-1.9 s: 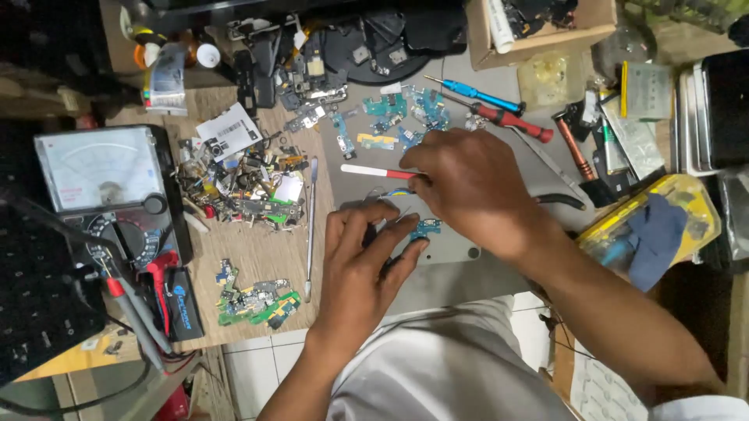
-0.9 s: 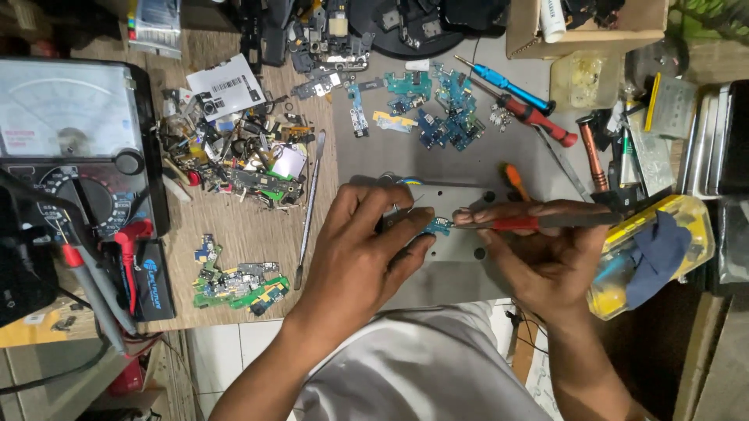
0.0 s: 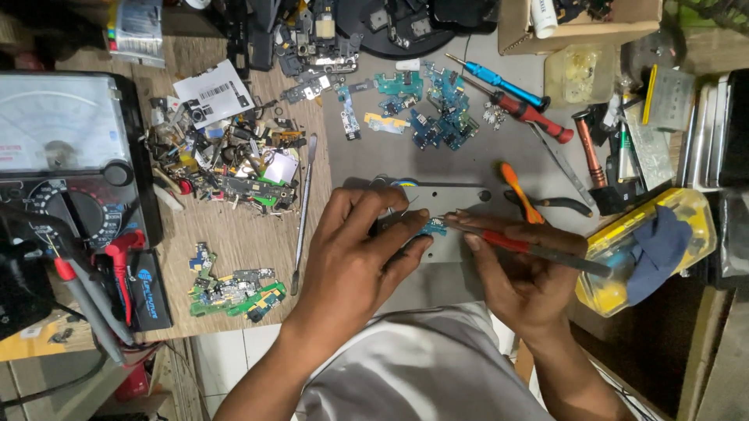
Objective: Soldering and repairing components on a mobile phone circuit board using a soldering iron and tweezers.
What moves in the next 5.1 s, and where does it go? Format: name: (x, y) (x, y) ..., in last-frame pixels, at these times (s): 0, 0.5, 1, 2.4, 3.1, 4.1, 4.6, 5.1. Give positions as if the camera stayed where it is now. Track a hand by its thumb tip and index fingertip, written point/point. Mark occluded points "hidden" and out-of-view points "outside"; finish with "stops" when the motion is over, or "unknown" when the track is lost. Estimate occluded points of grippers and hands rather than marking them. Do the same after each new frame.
red-handled metal tweezers: (524, 248) (514, 254) (507, 256) hidden (606, 244) (587, 255) (582, 250) (556, 255)
small blue circuit board: (429, 228) (431, 227) (429, 227) (438, 223) (444, 225) (439, 227) (441, 234) (444, 238)
left hand: (429, 239)/(424, 216) (430, 238)/(425, 215) (429, 237)/(422, 215) (432, 238)/(425, 218) (436, 243)/(436, 216) (433, 242)/(428, 220) (430, 240)/(435, 234) (430, 238)/(430, 247)
right hand: (467, 238)/(511, 227) (469, 247)/(526, 241) (463, 236)/(458, 226) (714, 316)/(744, 318) (550, 240)/(582, 231) (543, 232)/(539, 240) (529, 238)/(542, 231) (498, 248)/(513, 238)

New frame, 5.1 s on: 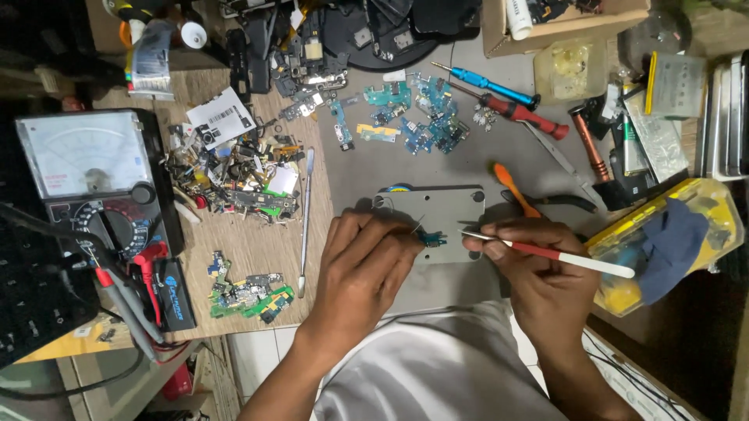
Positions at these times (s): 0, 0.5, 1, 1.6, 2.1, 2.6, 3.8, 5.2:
red-handled metal tweezers: (545, 253) (545, 250) (559, 239) (490, 227) stops
small blue circuit board: (429, 239) (431, 233) (429, 225) (435, 220) (433, 224) (428, 218) stops
black and white soldering iron: outside outside outside outside outside (691, 290) (549, 283) (546, 280)
left hand: (415, 239)/(417, 248) (415, 237)/(418, 239) (418, 234)/(414, 228) (424, 237)/(426, 209) (427, 236)/(424, 208) (425, 237)/(419, 210) (428, 230)/(417, 217) (426, 231)/(417, 217)
right hand: (489, 247)/(504, 237) (486, 240)/(500, 234) (506, 239)/(517, 216) outside outside (659, 280)/(685, 271) (517, 271)/(536, 254) (517, 271)/(537, 254)

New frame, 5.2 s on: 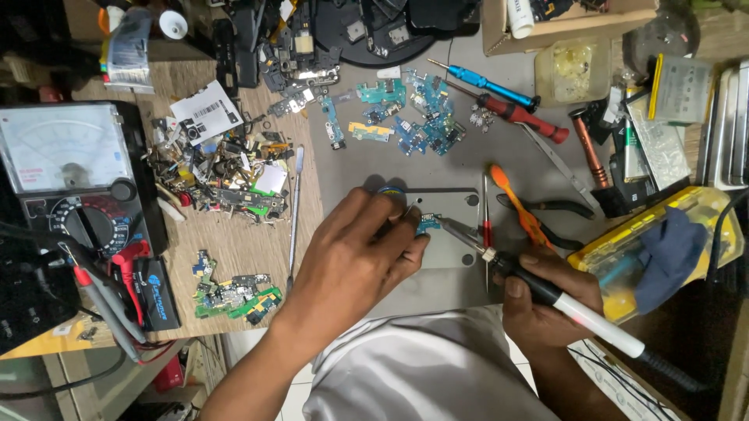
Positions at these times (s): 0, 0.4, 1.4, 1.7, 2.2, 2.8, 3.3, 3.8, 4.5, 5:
black and white soldering iron: (545, 292) (542, 293) (542, 295) (548, 295) (545, 295) (559, 296) (574, 285) stops
left hand: (422, 237)/(414, 222) (423, 238)/(413, 223) (423, 237)/(415, 220) (423, 235)/(414, 222) (423, 237)/(416, 225) (425, 236)/(416, 219) (426, 244)/(420, 217) (399, 248)/(399, 242) (399, 247)/(401, 235) (418, 251)/(414, 210)
right hand: (515, 279)/(536, 262) (511, 283)/(526, 264) (511, 283)/(527, 265) (520, 286)/(534, 264) (513, 285)/(528, 264) (528, 282)/(543, 266) (547, 269)/(557, 254) (555, 274)/(569, 253) stops

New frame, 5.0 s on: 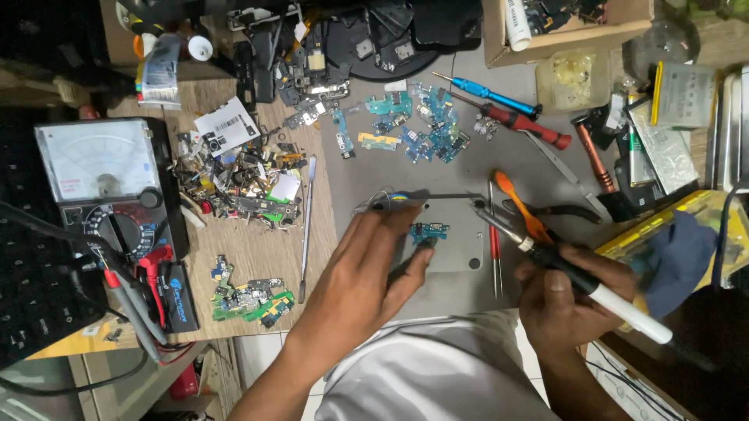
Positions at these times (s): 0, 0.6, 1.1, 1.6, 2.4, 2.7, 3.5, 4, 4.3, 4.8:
black and white soldering iron: (583, 281) (571, 294) (561, 298) (558, 296) (576, 296) (570, 298) (547, 298) (568, 298) (557, 299) (550, 295)
left hand: (423, 252)/(419, 213) (418, 241)/(421, 230) (422, 239)/(422, 229) (424, 238)/(423, 229) (427, 237)/(427, 234) (425, 233)/(428, 228) (418, 229)/(412, 238) (420, 234)/(416, 242) (425, 232)/(419, 245) (424, 228)/(422, 233)
right hand: (559, 274)/(580, 256) (544, 285)/(552, 268) (532, 288)/(539, 273) (527, 284)/(536, 271) (549, 287)/(562, 275) (539, 288)/(556, 268) (526, 290)/(534, 276) (544, 288)/(551, 277) (531, 288)/(542, 275) (522, 285)/(535, 271)

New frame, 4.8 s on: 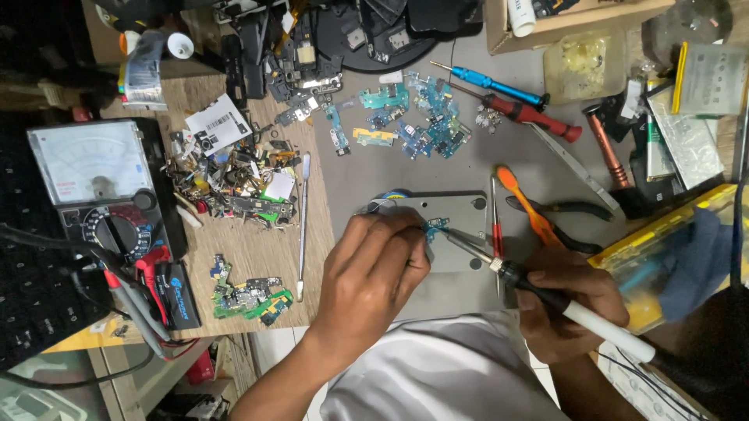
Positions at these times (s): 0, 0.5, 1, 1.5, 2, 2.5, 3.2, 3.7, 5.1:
right hand: (525, 289)/(540, 275) (525, 291)/(538, 274) (522, 290)/(533, 272) (521, 288)/(534, 271) (521, 286)/(532, 271) (520, 286)/(530, 270) (511, 286)/(521, 268) (517, 284)/(530, 270) (521, 287)/(532, 273)

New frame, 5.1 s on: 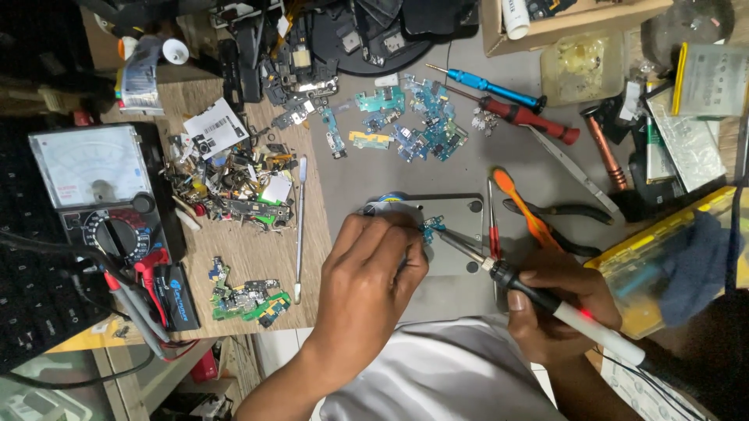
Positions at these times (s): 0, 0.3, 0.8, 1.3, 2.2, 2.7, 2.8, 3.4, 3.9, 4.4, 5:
black and white soldering iron: (547, 302) (558, 304) (554, 302) (553, 302) (550, 301) (549, 301) (548, 301) (547, 301) (548, 301) (548, 299) (568, 299)
right hand: (518, 290)/(528, 276) (532, 292)/(549, 277) (527, 290)/(539, 276) (524, 291)/(536, 273) (514, 289)/(524, 275) (519, 290)/(528, 274) (517, 289)/(525, 275) (516, 290)/(527, 275) (515, 289)/(525, 276) (516, 289)/(524, 275) (541, 293)/(551, 273)

